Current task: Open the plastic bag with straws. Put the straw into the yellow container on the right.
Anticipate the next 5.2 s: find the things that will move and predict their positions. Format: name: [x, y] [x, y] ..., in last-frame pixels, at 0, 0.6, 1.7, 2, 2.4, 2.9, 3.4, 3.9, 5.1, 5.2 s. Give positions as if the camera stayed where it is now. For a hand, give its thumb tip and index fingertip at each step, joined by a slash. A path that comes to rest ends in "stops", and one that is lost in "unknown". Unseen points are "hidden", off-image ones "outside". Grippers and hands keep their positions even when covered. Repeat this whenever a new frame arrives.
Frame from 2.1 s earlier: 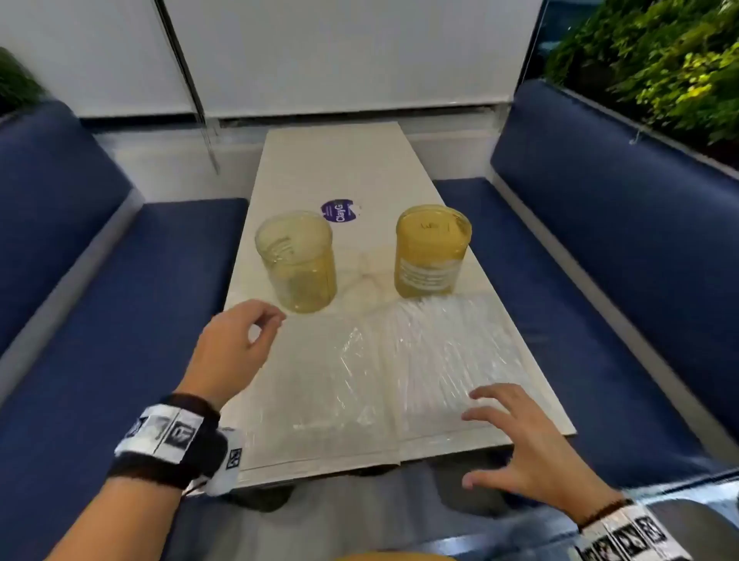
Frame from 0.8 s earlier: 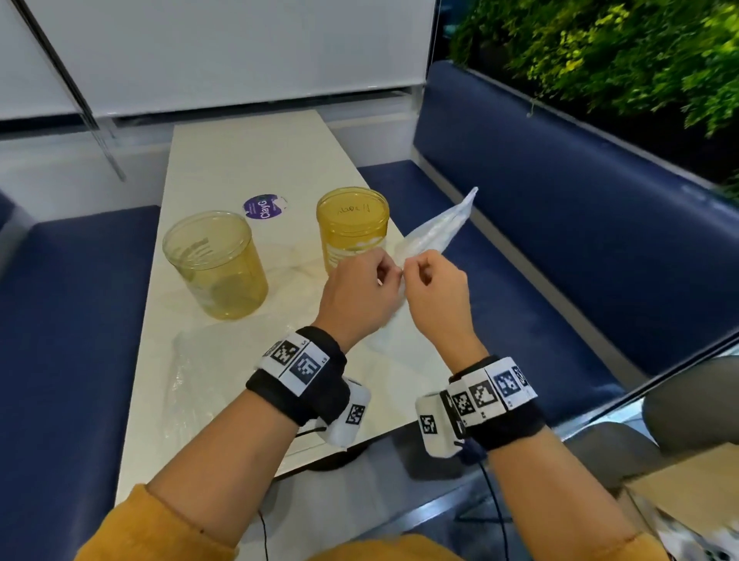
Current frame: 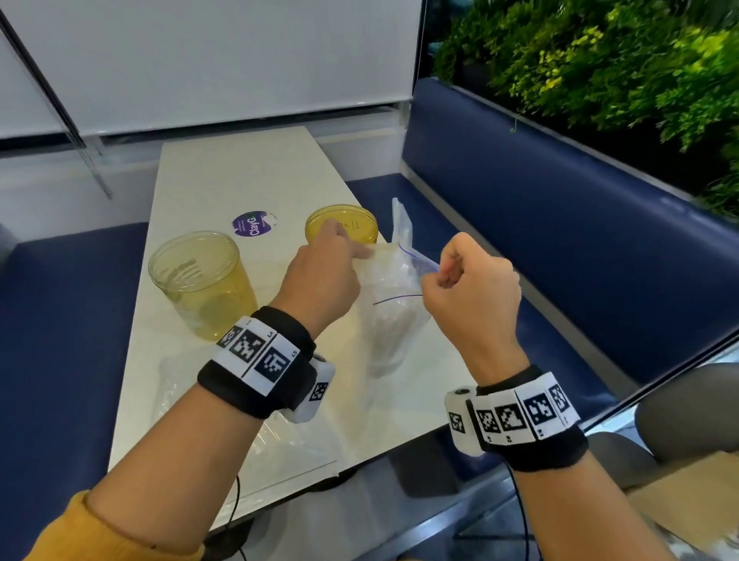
clear plastic zip bag: [390, 307] [391, 320] [378, 336] [368, 334] [363, 327] [352, 321] [315, 313] [307, 309] [291, 335] [292, 334]
bunch of wrapped straws: hidden hidden [326, 274] [326, 262] [297, 257] [292, 104] [333, 209] hidden [308, 176] [308, 176]
left hand: [342, 267]/[368, 253] [322, 277]/[337, 247] [360, 286]/[331, 250] [378, 271]/[342, 258] [321, 251]/[326, 264] [315, 282]/[289, 259] [264, 303]/[242, 272] [260, 287]/[238, 258] [268, 257]/[255, 263] [257, 253]/[253, 253]
right hand: [444, 277]/[446, 278] [483, 281]/[485, 285] [343, 264]/[352, 267] [305, 227]/[314, 227] [276, 242]/[311, 256] [283, 17]/[311, 70] [318, 181]/[341, 194] [261, 180]/[261, 176] [170, 204]/[186, 193] [148, 212]/[181, 183]

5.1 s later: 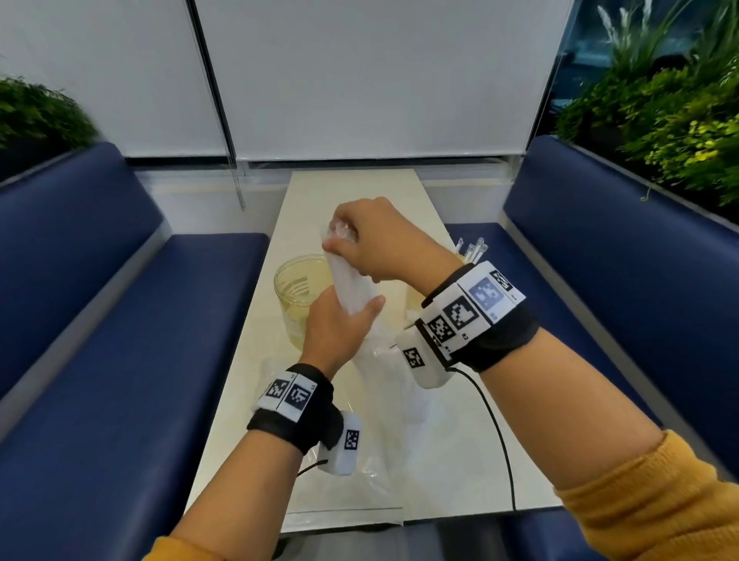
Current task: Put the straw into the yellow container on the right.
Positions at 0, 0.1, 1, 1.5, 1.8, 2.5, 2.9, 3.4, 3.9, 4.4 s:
clear plastic zip bag: [387, 370] [387, 369] [391, 372] [395, 362] [397, 357] [393, 349] [391, 353] [389, 347] [394, 336] [391, 354]
bunch of wrapped straws: [352, 289] [350, 288] [357, 242] [371, 203] [373, 212] [475, 146] [447, 257] hidden hidden hidden
left hand: [384, 294]/[368, 296] [375, 289]/[368, 287] [396, 317]/[361, 300] [364, 305]/[368, 299] [361, 311]/[376, 299] [362, 327]/[353, 301] [363, 319]/[355, 295] [371, 307]/[364, 285] [350, 297]/[368, 281] [333, 303]/[350, 277]
right hand: [321, 238]/[332, 229] [307, 243]/[331, 222] [336, 210]/[371, 230] [355, 175]/[371, 200] [356, 184]/[364, 211] [469, 106]/[474, 141] [429, 231]/[451, 245] [429, 218]/[439, 193] [388, 190]/[394, 205] [396, 354]/[414, 325]

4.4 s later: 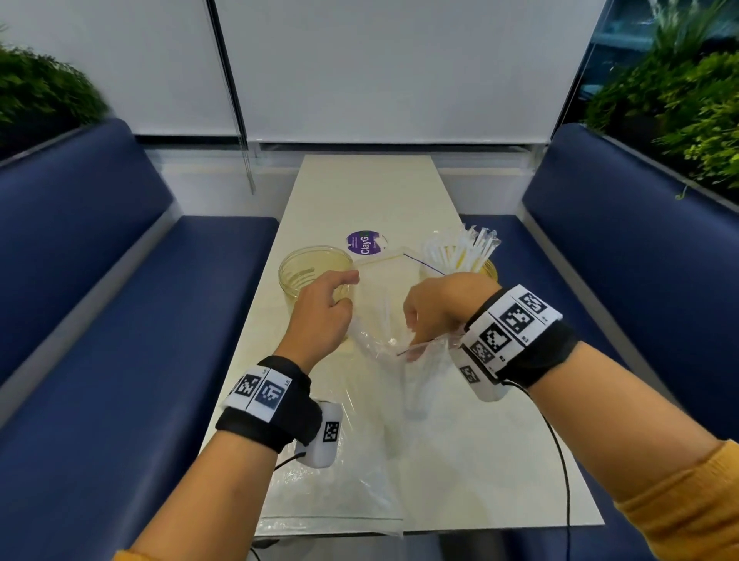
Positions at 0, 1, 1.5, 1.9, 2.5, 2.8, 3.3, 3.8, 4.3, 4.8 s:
clear plastic zip bag: [398, 359] [407, 362] [412, 363] [406, 366] [413, 350] [415, 350] [401, 351] [404, 352] [411, 352] [410, 358]
bunch of wrapped straws: hidden [379, 289] [372, 281] [382, 287] [427, 184] [430, 173] [515, 117] [465, 252] hidden hidden
single wrapped straw: hidden hidden hidden hidden hidden hidden [353, 284] [358, 285] [374, 284] [382, 281]
left hand: [339, 301]/[358, 274] [402, 283]/[399, 292] [389, 291]/[393, 292] [411, 302]/[380, 292] [404, 301]/[378, 279] [390, 290]/[383, 296] [373, 295]/[363, 303] [380, 296]/[375, 297] [391, 293]/[388, 293] [398, 295]/[388, 286]
right hand: [404, 360]/[424, 329] [341, 272]/[359, 249] [346, 274]/[386, 280] [355, 238]/[377, 249] [429, 94]/[453, 140] [437, 77]/[457, 130] [550, 9]/[551, 69] [464, 208]/[474, 226] [447, 239]/[445, 239] [358, 269]/[373, 274]

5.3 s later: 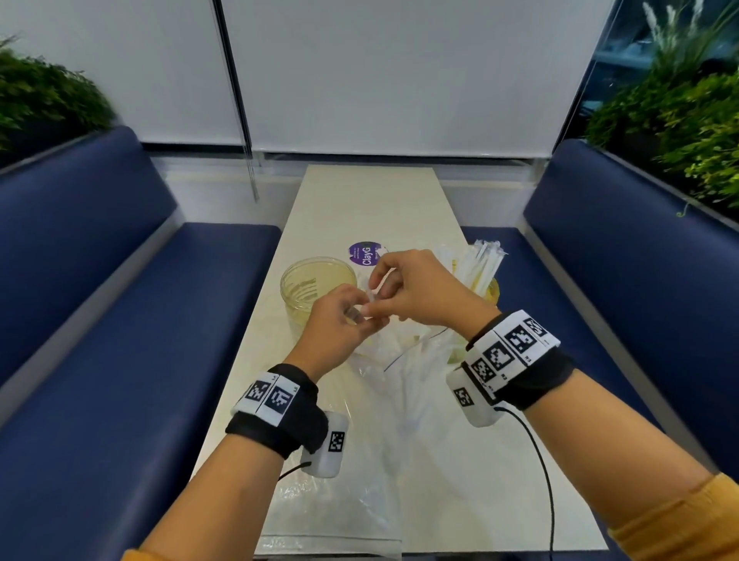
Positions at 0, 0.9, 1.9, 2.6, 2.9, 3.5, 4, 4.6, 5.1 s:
clear plastic zip bag: [404, 376] [392, 382] [403, 394] [402, 386] [404, 389] [400, 387] [400, 390] [412, 384] [407, 378]
bunch of wrapped straws: hidden [369, 364] [376, 308] [368, 299] [376, 305] [371, 304] [374, 307] [486, 148] [475, 252]
left hand: [387, 316]/[379, 310] [340, 312]/[363, 292] [419, 328]/[392, 302] [398, 309]/[397, 296] [405, 309]/[398, 313] [377, 293]/[391, 300] [409, 335]/[386, 307] [402, 341]/[382, 308] [389, 328]/[378, 303]
right hand: [360, 312]/[373, 291] [383, 381]/[371, 337] [351, 279]/[353, 265] [343, 272]/[360, 244] [327, 230]/[330, 220] [335, 303]/[356, 303] [353, 262]/[357, 274] [495, 63]/[491, 81] [469, 203]/[469, 209]

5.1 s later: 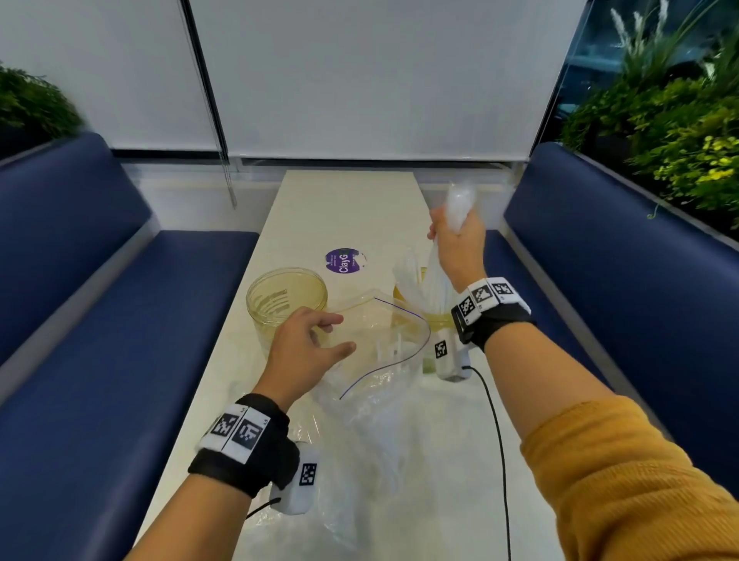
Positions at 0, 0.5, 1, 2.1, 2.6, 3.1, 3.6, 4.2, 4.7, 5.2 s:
clear plastic zip bag: [375, 393] [382, 397] [390, 395] [377, 390] [392, 391] [391, 393] [392, 394] [372, 427] [381, 421] [380, 416]
bunch of wrapped straws: [445, 260] [449, 279] hidden hidden hidden hidden hidden hidden hidden hidden
bunch of wrapped straws: hidden hidden hidden hidden hidden hidden hidden [348, 391] [371, 371] [345, 329]
left hand: [356, 342]/[344, 316] [362, 336]/[356, 314] [368, 335]/[362, 315] [349, 333]/[345, 318] [365, 324]/[361, 312] [364, 327]/[364, 314] [345, 350]/[365, 307] [317, 354]/[335, 307] [329, 344]/[346, 310] [375, 343]/[373, 334]
right hand: [437, 211]/[438, 216] [428, 265]/[440, 261] [426, 224]/[428, 189] [389, 243]/[397, 253] [417, 234]/[428, 258] [442, 229]/[442, 248] [391, 269]/[400, 284] [341, 419]/[354, 387] [352, 355]/[352, 347] [320, 302]/[332, 289]

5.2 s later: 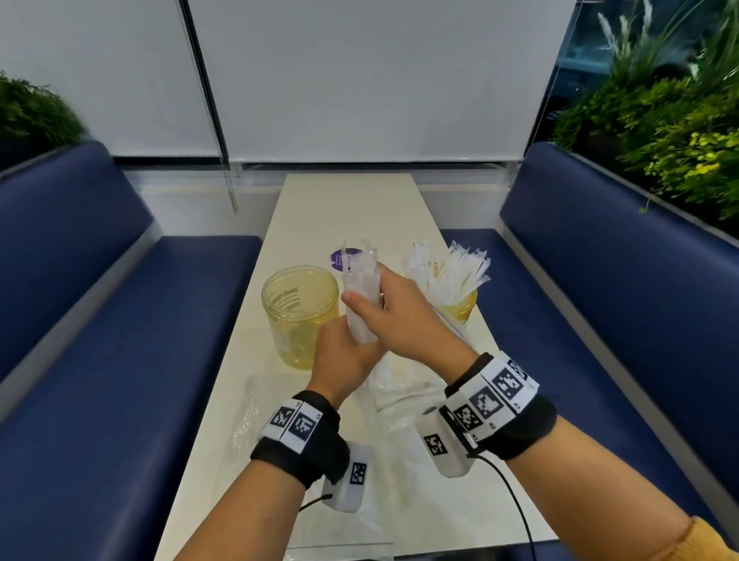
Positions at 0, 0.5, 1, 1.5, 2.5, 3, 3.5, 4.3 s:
clear plastic zip bag: [398, 399] [394, 401] [394, 410] [394, 395] [397, 387] [397, 385] [399, 384] [412, 382]
bunch of wrapped straws: [364, 318] [377, 307] [402, 244] [512, 150] [448, 253] hidden hidden hidden
left hand: [391, 332]/[390, 322] [400, 341]/[381, 317] [394, 355]/[372, 329] [381, 341]/[370, 318] [386, 321]/[376, 304] [386, 319]/[376, 304] [386, 317]/[378, 303] [362, 324]/[388, 294]
right hand: [341, 292]/[350, 281] [359, 276]/[361, 294] [391, 196]/[392, 209] [520, 98]/[517, 110] [441, 227]/[455, 198] [424, 202]/[425, 210] [392, 207]/[391, 183] [405, 268]/[447, 277]

